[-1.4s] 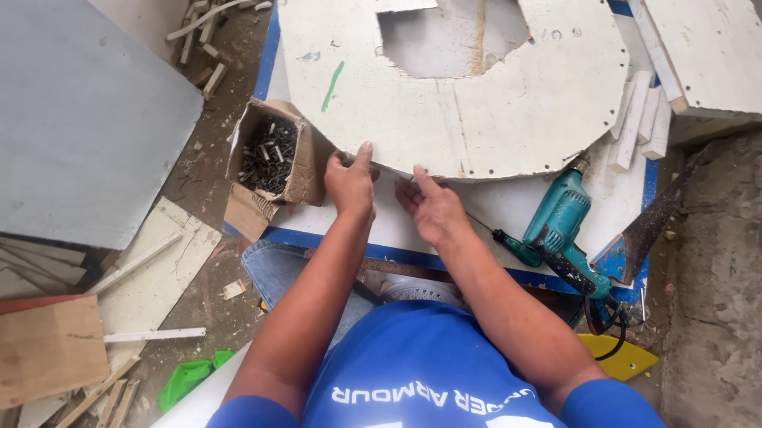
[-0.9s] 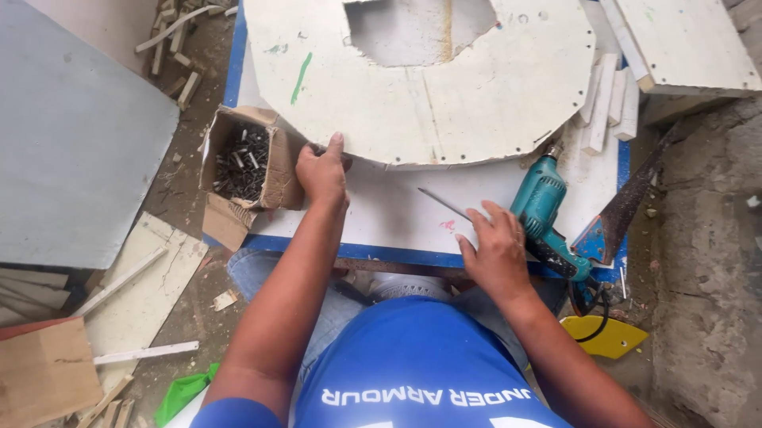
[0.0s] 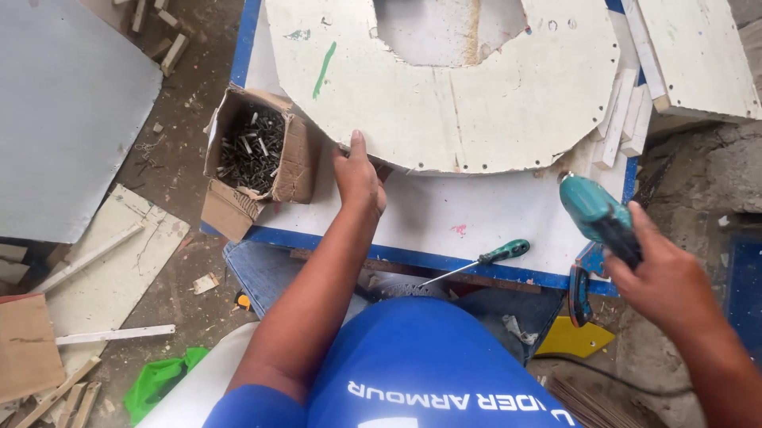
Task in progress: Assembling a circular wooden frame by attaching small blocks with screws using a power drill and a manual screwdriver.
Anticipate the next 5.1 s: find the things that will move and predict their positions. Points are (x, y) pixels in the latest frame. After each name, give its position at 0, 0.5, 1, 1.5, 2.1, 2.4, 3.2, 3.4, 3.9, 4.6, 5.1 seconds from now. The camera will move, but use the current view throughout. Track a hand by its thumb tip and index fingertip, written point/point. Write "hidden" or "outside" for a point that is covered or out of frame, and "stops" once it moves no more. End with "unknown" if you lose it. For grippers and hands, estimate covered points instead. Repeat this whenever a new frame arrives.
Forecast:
teal power drill: (601, 220) (546, 180) (500, 153) (485, 143) (510, 255) (487, 235) (487, 216) (485, 216) (477, 216) stops
white circular plywood frame: (443, 76) (441, 75) (436, 75) (435, 79) (446, 75) (453, 72) (527, 61) (538, 56) (555, 57) (542, 50) (545, 50)
small white wooden block: (371, 164) (373, 168) (373, 167) (372, 166) (388, 140) (392, 134) (423, 79) (430, 67) (438, 56) (405, 70) (413, 125)
left hand: (354, 133)/(338, 146) (355, 138)/(360, 149) (358, 141)/(361, 148) (358, 141)/(361, 147) (365, 109)/(367, 130) (371, 101)/(372, 123) (408, 27)/(397, 53) (417, 15)/(406, 39) (426, 7)/(412, 27) (426, 87)/(399, 55) (402, 96)/(419, 97)
right hand: (608, 260)/(635, 201) (560, 229)/(558, 202) (517, 186)/(511, 165) (497, 176)/(497, 153) (558, 274)/(529, 253) (531, 268)/(500, 244) (507, 256)/(497, 218) (489, 263)/(498, 217) (553, 113)/(528, 109) (554, 93)/(532, 82) (557, 91)/(537, 84)

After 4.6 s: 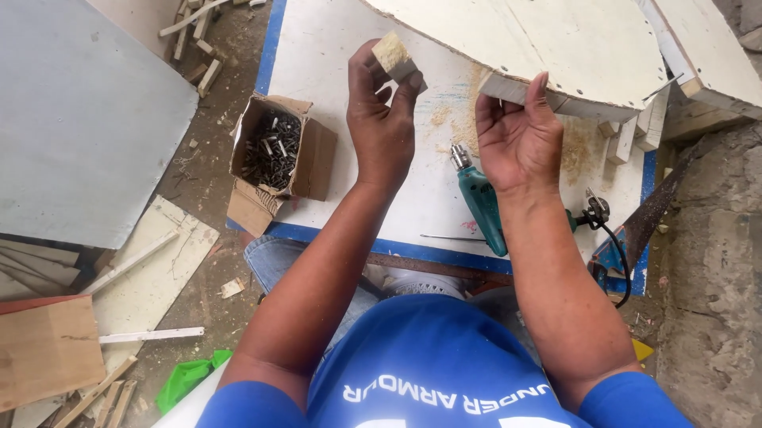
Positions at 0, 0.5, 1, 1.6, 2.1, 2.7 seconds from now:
small white wooden block: (399, 62) (411, 115) (402, 79) (422, 56) stops
left hand: (420, 77)/(392, 48) (399, 87)/(417, 89) (401, 77)/(406, 82) (433, 52)/(429, 42) (424, 64)/(417, 46) (434, 54)/(428, 39)

